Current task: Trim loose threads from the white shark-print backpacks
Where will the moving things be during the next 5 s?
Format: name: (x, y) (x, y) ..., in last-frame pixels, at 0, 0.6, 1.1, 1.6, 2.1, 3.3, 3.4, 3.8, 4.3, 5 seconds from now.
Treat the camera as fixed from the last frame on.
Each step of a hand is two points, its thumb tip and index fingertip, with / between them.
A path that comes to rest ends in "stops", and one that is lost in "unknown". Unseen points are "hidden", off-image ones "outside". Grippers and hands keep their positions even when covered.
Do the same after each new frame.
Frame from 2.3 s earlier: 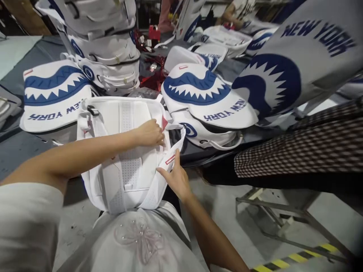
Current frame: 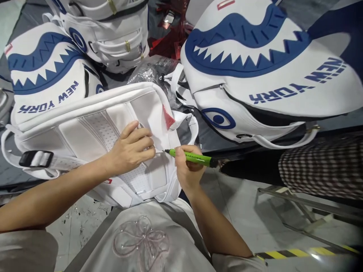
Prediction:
white shark-print backpack: (102, 145) (110, 135) (108, 138) (130, 180) (136, 199) (136, 173) (136, 172) (132, 172) (135, 168) (136, 170)
green thread-burner pen: (191, 158) (192, 152) (190, 148) (185, 178) (147, 172) (143, 150) (148, 151) (147, 149) (150, 147) (137, 151)
left hand: (149, 148)/(149, 153) (151, 151)/(149, 150) (153, 150)/(149, 149) (158, 158)/(145, 144) (109, 144)/(114, 131) (131, 136)/(128, 109) (131, 137)/(128, 108) (140, 136)/(141, 103) (140, 137)/(134, 102) (124, 146)/(122, 107)
right hand: (177, 148)/(177, 152) (175, 144)/(175, 151) (172, 144)/(173, 150) (169, 165)/(172, 147) (142, 163)/(126, 161) (137, 151)/(138, 153) (139, 150)/(138, 150) (141, 149)/(134, 146) (142, 149)/(138, 145) (131, 151)/(128, 148)

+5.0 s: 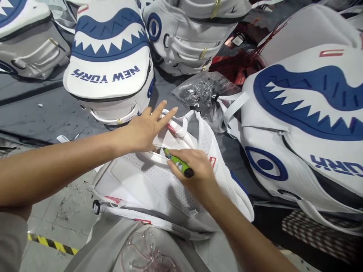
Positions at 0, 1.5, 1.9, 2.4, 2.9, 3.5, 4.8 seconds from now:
white shark-print backpack: (167, 181) (177, 180) (175, 180) (164, 180) stops
green thread-burner pen: (178, 163) (164, 159) (165, 158) (160, 156) (228, 127) (208, 131) hidden
left hand: (157, 149)/(176, 110) (146, 138)/(168, 110) (145, 137)/(168, 109) (146, 137)/(166, 110) stops
right hand: (170, 160)/(169, 155) (159, 156)/(156, 148) (158, 155)/(154, 148) (153, 152)/(150, 147) (223, 132)/(219, 130) (207, 134)/(199, 126) (219, 125)/(210, 121)

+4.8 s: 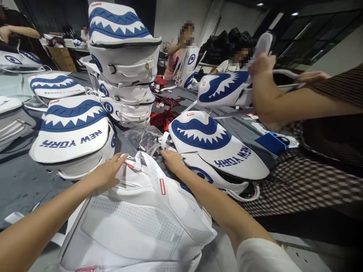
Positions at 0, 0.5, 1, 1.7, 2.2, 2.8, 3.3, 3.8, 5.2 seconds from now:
white shark-print backpack: (139, 215) (138, 227) (138, 227) (125, 227) (122, 230) (131, 233) (145, 241) hidden hidden
green thread-burner pen: hidden (180, 169) (169, 181) (162, 185) (112, 180) (159, 192) (199, 202) hidden hidden
small black and pink card: hidden (154, 168) (146, 182) (133, 194) hidden hidden hidden hidden hidden
left hand: (115, 178)/(127, 155) (145, 170)/(149, 164) (127, 198)/(128, 187) (109, 200)/(102, 176) (100, 191)/(102, 172) (107, 191)/(98, 170) (111, 209)/(111, 188) unknown
right hand: (165, 156)/(160, 154) (165, 163)/(164, 161) (152, 184)/(151, 185) (138, 194)/(136, 199) (108, 184)/(107, 186) (119, 187)/(118, 189) (194, 212)/(186, 193) unknown

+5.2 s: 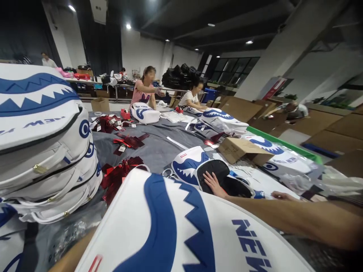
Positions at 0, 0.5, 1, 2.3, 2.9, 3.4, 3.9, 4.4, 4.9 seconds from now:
white shark-print backpack: hidden hidden (179, 161) (158, 137) stops
white shark-print backpack: hidden hidden (162, 133) (147, 137) stops
green thread-burner pen: hidden hidden (178, 128) outside outside outside outside hidden outside
clear plastic bag of cards: (71, 240) (71, 240) hidden (84, 268) (114, 230) (116, 228) stops

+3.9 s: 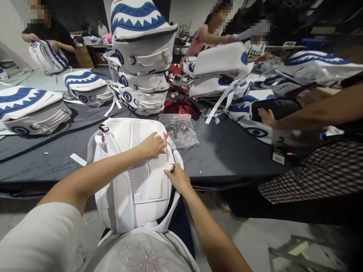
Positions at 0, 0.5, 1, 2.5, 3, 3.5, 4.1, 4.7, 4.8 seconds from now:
white shark-print backpack: (136, 174) (124, 172) (128, 174) (115, 173) (111, 170) (109, 168) (109, 169) stops
green thread-burner pen: (172, 170) (177, 185) (175, 178) (152, 168) (158, 162) (153, 158) (154, 158) stops
left hand: (163, 154)/(160, 149) (156, 174)/(149, 169) (150, 160)/(147, 159) (138, 160)/(137, 150) (138, 160)/(135, 162) (136, 157)/(135, 161) (136, 157)/(135, 161) (137, 157)/(134, 158) (136, 156)/(132, 154)
right hand: (166, 170)/(171, 170) (169, 183)/(176, 184) (173, 176)/(170, 174) (142, 169)/(148, 163) (147, 155)/(148, 161) (143, 153)/(145, 160) (143, 153)/(145, 160) (144, 153)/(147, 158) (146, 155)/(148, 157)

